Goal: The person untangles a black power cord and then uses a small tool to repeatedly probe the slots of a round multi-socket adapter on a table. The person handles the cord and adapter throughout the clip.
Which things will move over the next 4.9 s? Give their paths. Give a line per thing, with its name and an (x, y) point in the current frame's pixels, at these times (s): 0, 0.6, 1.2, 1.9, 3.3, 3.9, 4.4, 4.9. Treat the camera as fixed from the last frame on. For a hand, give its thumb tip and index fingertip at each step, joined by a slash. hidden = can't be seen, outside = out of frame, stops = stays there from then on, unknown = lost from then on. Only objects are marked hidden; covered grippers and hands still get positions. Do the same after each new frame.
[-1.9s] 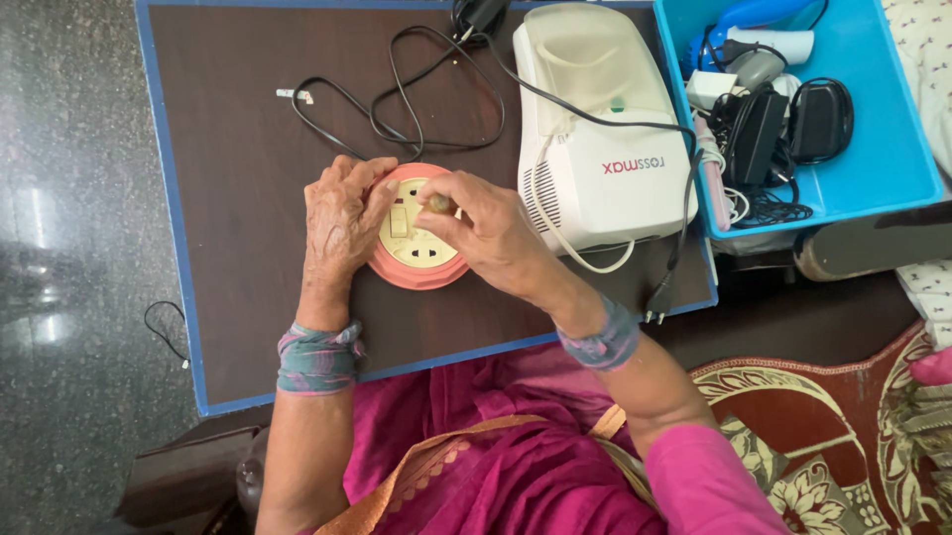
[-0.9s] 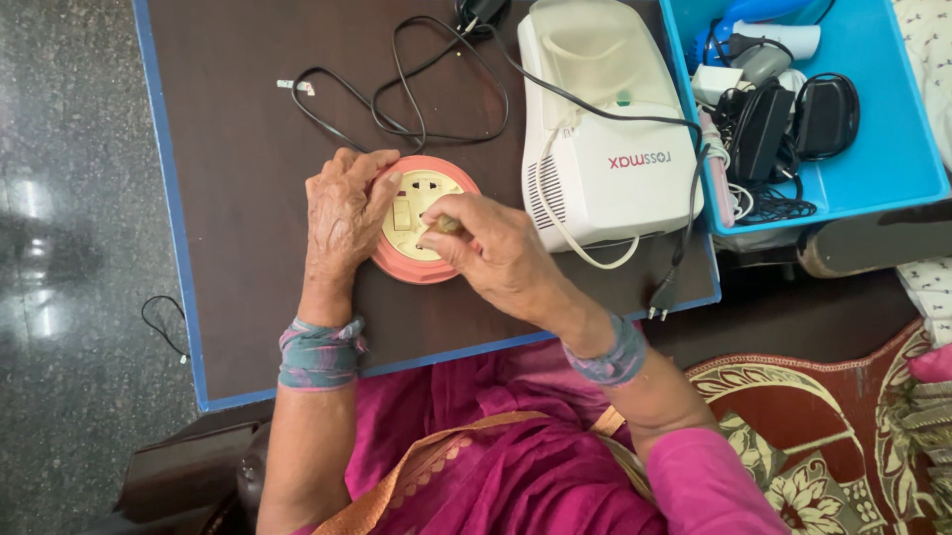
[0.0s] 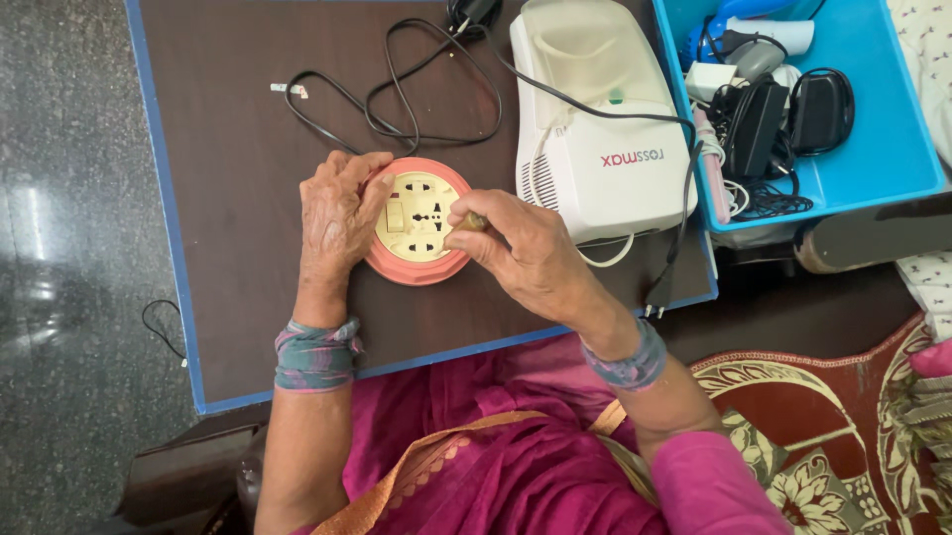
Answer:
small wooden-handled brush tool: (467, 226) (453, 220) (449, 221) (472, 224) (454, 193) (475, 181) (433, 190) (472, 195)
right hand: (450, 242)/(456, 209) (439, 238)/(446, 202) (434, 238)/(444, 208) (465, 234)/(463, 210) (443, 201)/(449, 175) (456, 193)/(464, 160) (420, 205)/(427, 174) (456, 210)/(461, 182)

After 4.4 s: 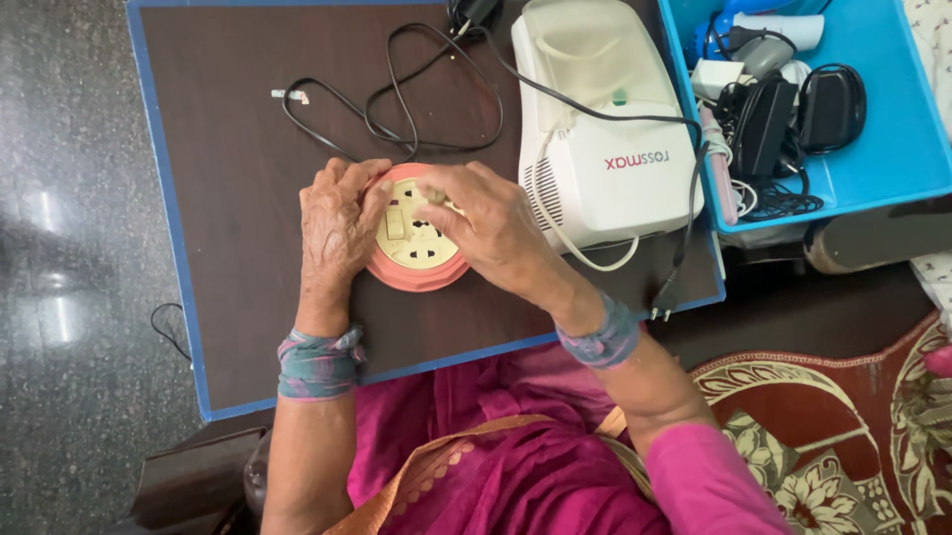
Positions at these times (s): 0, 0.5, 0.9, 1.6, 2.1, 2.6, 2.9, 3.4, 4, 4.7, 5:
small wooden-handled brush tool: (431, 198) (470, 203) (467, 197) (478, 208) (463, 194) (466, 192) (472, 188) (440, 199) (465, 187) (439, 195) (435, 188)
right hand: (419, 213)/(425, 182) (455, 217)/(459, 189) (446, 205)/(458, 183) (465, 230)/(458, 180) (449, 207)/(455, 168) (448, 205)/(451, 170) (453, 201)/(457, 164) (430, 211)/(438, 182) (449, 197)/(457, 177) (427, 210)/(436, 191) (430, 203)/(427, 169)

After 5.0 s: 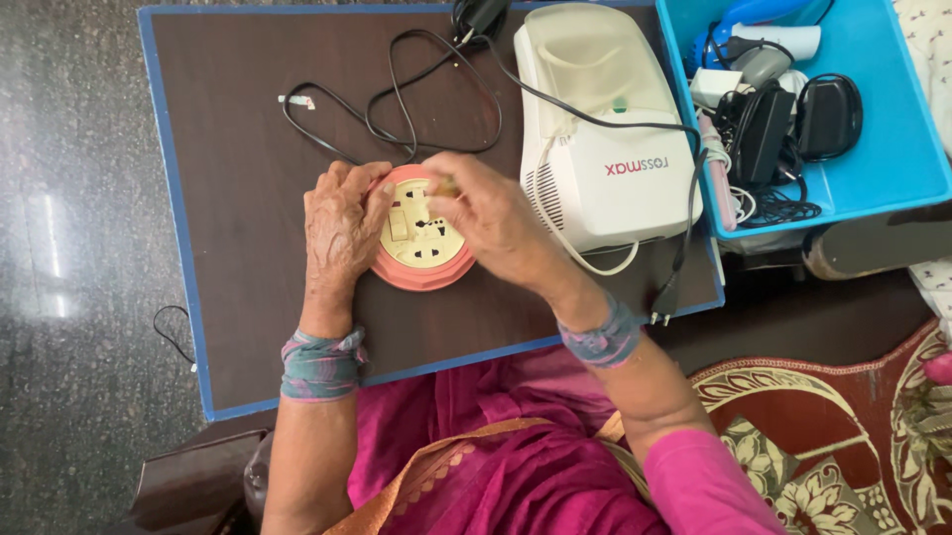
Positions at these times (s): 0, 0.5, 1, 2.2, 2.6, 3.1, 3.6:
small wooden-handled brush tool: (439, 190) (449, 190) (422, 210) (452, 188) (434, 208) (466, 189) (441, 152)
right hand: (433, 205)/(431, 171) (438, 207)/(441, 178) (423, 227)/(413, 193) (433, 201)/(447, 172) (425, 220)/(430, 194) (452, 203)/(453, 180) (422, 167)/(434, 143)

